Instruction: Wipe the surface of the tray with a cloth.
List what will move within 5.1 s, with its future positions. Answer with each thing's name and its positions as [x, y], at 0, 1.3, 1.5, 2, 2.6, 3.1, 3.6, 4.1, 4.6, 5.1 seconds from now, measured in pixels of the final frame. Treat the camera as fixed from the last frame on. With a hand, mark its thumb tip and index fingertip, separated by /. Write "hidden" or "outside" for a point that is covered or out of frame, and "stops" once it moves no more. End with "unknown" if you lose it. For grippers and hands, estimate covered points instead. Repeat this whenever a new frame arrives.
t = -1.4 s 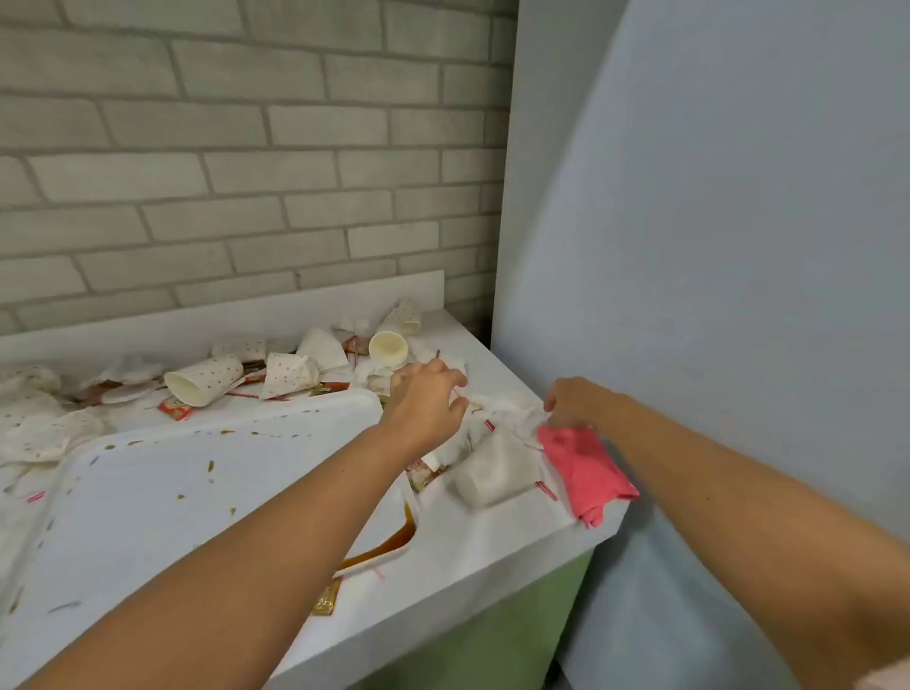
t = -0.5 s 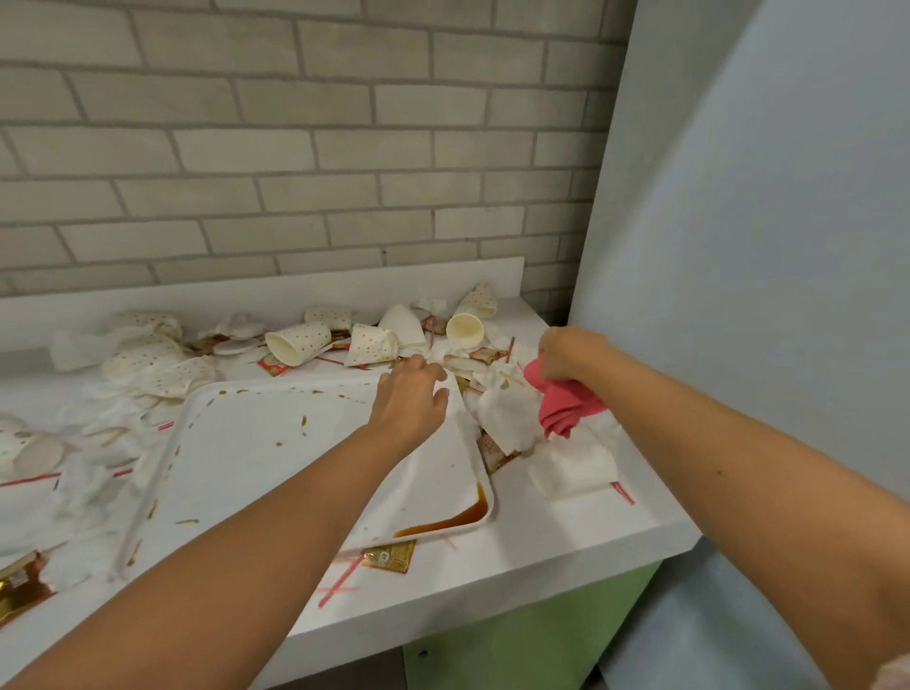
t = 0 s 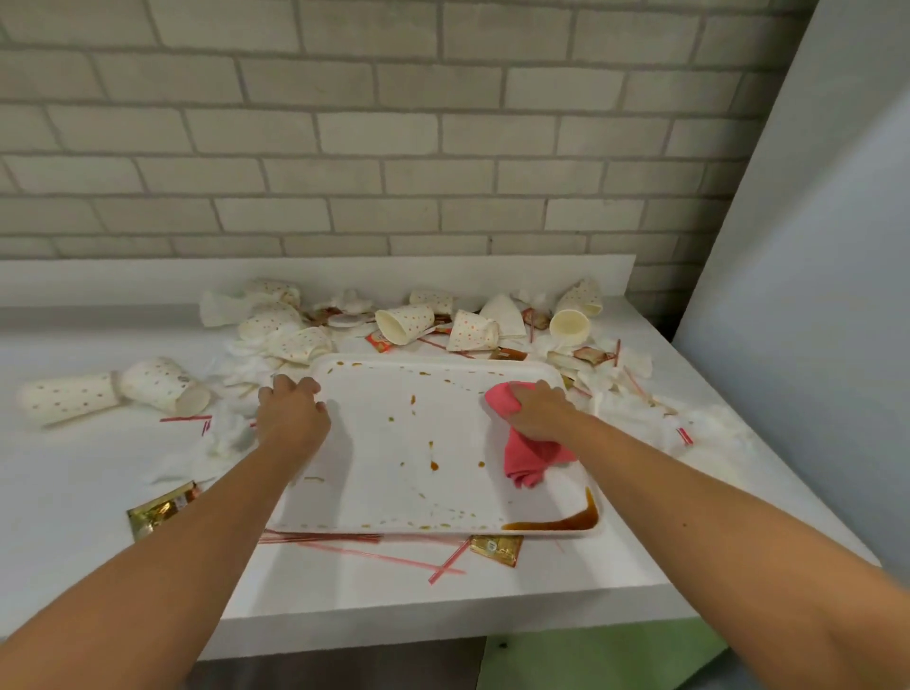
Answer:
pink cloth: [528, 441] [513, 443] [497, 440] [473, 433] [446, 437] [486, 432] [447, 417] [432, 415] [399, 413] [396, 409]
white plastic tray: [434, 447] [405, 443] [406, 442] [415, 444] [414, 445] [413, 448] [420, 443] [423, 444] [425, 435] [423, 435]
left hand: [315, 401]/[310, 386] [282, 417]/[287, 412] [287, 413]/[292, 412] [298, 419]/[304, 426] [300, 416]/[307, 421] [301, 413]/[308, 412] [300, 415]/[309, 411] [301, 415]/[310, 426] [300, 414]/[305, 402] [300, 415]/[305, 402]
right hand: [507, 405]/[513, 385] [497, 405]/[505, 384] [479, 403]/[485, 378] [458, 397]/[449, 382] [427, 404]/[418, 394] [466, 393]/[468, 391] [424, 385]/[431, 385] [401, 385]/[394, 375] [372, 377]/[371, 375] [379, 372]/[388, 377]

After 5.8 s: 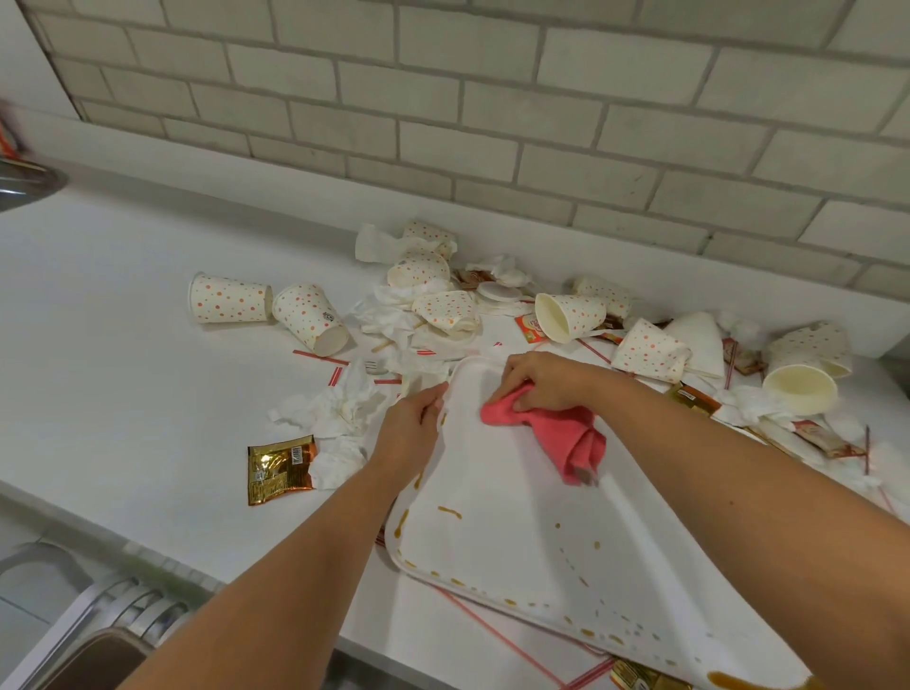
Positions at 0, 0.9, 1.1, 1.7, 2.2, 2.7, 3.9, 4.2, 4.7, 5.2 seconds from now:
pink cloth: [555, 428] [513, 444] [499, 449] [493, 464] [489, 470] [503, 480] [500, 520] [503, 546] [514, 536] [499, 478]
white plastic tray: [597, 512] [592, 506] [595, 507] [596, 504] [597, 491] [598, 491] [595, 482] [598, 483] [602, 487] [594, 487]
right hand: [514, 404]/[487, 395] [487, 400]/[457, 393] [471, 426]/[430, 411] [466, 437]/[427, 430] [452, 464]/[423, 451] [464, 469]/[450, 451] [462, 515]/[441, 508] [459, 558]/[435, 552] [468, 526]/[453, 512] [549, 402]/[541, 403]

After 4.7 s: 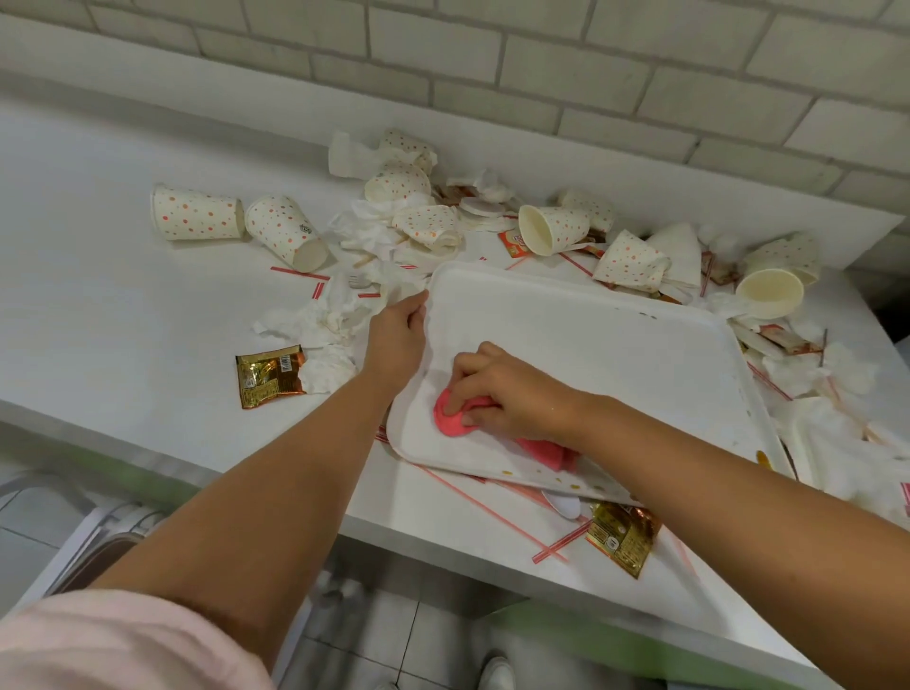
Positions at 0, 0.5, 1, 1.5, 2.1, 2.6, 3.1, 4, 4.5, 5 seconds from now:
pink cloth: [498, 427] [483, 376] [496, 389] [501, 367] [547, 327] [598, 322] [626, 325] [657, 337] [659, 332] [658, 355]
white plastic tray: [580, 384] [570, 384] [577, 394] [565, 393] [563, 391] [564, 394] [556, 394] [552, 393] stops
left hand: [414, 307]/[418, 289] [416, 308]/[420, 299] [514, 310]/[496, 308] [528, 329]/[516, 308] [592, 308]/[595, 291] [617, 333]/[663, 322] [656, 349]/[687, 347] [686, 361]/[731, 350] [690, 357]/[732, 344] [698, 386]/[740, 373]
right hand: [456, 418]/[440, 408] [531, 301]/[523, 305] [739, 366]/[737, 356] [763, 401]/[737, 398] [749, 411]/[729, 399] [750, 403]/[752, 402] [758, 400]/[732, 395] [752, 389]/[727, 390] [748, 388]/[725, 387] [747, 383]/[727, 393]

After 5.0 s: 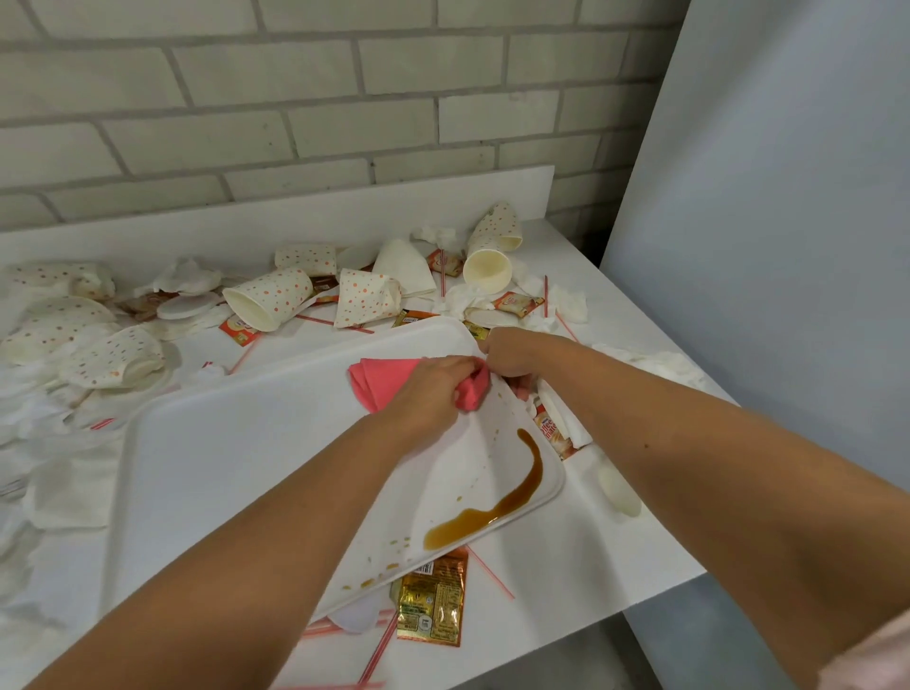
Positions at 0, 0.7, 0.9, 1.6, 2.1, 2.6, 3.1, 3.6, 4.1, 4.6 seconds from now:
pink cloth: [408, 384] [425, 395] [439, 409] [449, 418] [462, 419] [449, 417] [444, 433] [443, 432] [446, 430] [483, 443]
left hand: [455, 394]/[484, 361] [474, 404]/[502, 375] [485, 424]/[519, 399] [479, 455]/[523, 446] [514, 464]/[549, 443] [491, 472]/[533, 457] [347, 420]/[372, 400] [169, 485]/[177, 454] [109, 515]/[111, 512] [107, 502]/[115, 509]
right hand: [499, 362]/[494, 376] [496, 356]/[500, 377] [498, 352]/[500, 376] [496, 360]/[496, 380] [501, 365]/[499, 374] [504, 363]/[501, 382] [460, 407]/[422, 384] [482, 483]/[430, 413] [473, 473]/[438, 415] [493, 469]/[479, 438]

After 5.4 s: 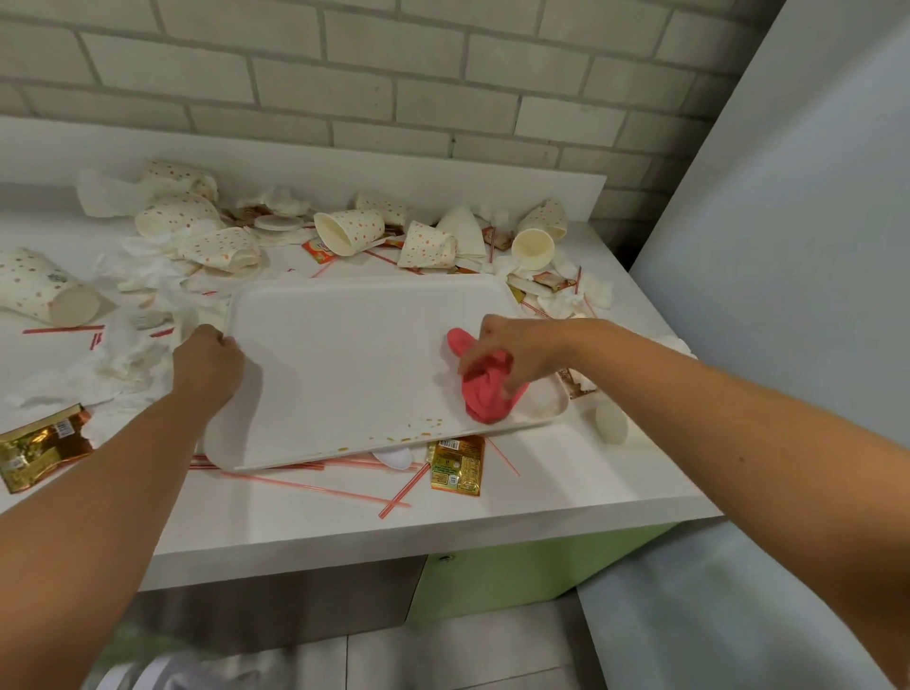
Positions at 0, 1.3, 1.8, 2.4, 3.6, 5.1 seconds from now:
pink cloth: [485, 380] [504, 340] [507, 402] [408, 402] [515, 312] [303, 405]
white plastic tray: [375, 366] [377, 368] [380, 365] [376, 355] [362, 305] [365, 306]
left hand: [223, 336]/[223, 349] [223, 333]/[221, 344] [220, 335]/[219, 343] [218, 314]/[222, 325] [188, 242]/[203, 263] [170, 246]/[203, 250]
right hand: [500, 392]/[464, 370] [490, 319]/[501, 309] [492, 395]/[498, 383] [391, 387]/[397, 371] [526, 279]/[509, 239] [304, 401]/[304, 372]

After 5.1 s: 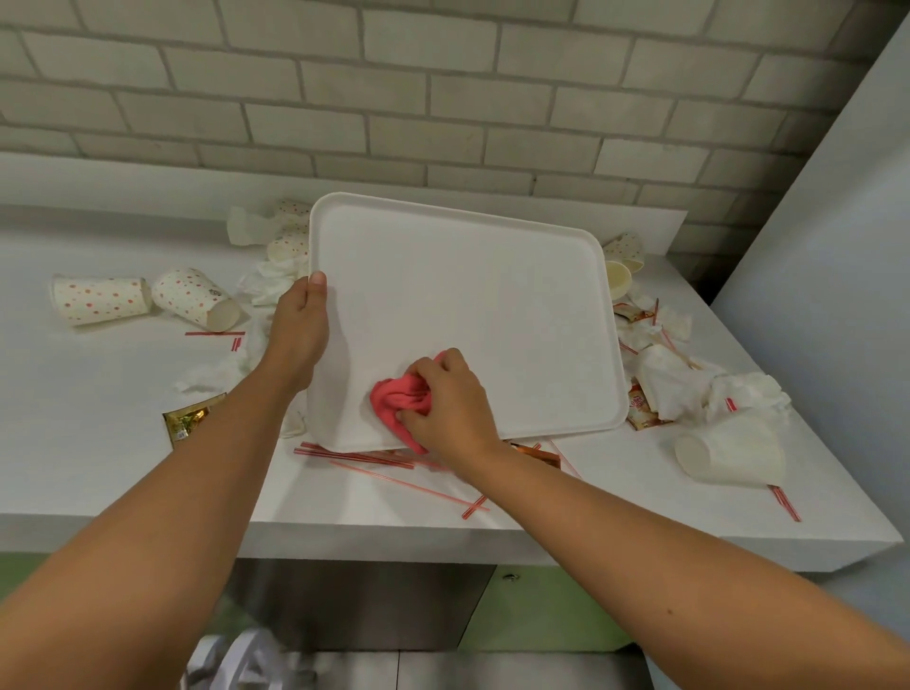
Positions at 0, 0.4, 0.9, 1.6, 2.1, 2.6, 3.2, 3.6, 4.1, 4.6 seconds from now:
pink cloth: [404, 407] [387, 402] [554, 382] [565, 288] [426, 226] [389, 224] [405, 206] [403, 191] [369, 356] [527, 403]
white plastic tray: [462, 324] [463, 328] [451, 313] [454, 321] [485, 308] [489, 307] [502, 294] [504, 304] [479, 267] [437, 303]
left hand: [316, 269]/[334, 273] [313, 274]/[338, 281] [308, 261]/[331, 266] [315, 259]/[339, 265] [343, 243]/[368, 256] [344, 240]/[373, 272] [376, 217]/[401, 251] [349, 204]/[388, 234] [266, 206]/[308, 223] [239, 247]/[282, 264]
right hand: [405, 403]/[406, 379] [390, 410]/[386, 381] [548, 372]/[557, 357] [573, 286]/[595, 259] [420, 237]/[419, 201] [371, 252]/[360, 188] [382, 225]/[370, 166] [393, 216]/[365, 136] [364, 398]/[309, 354] [524, 405]/[494, 403]

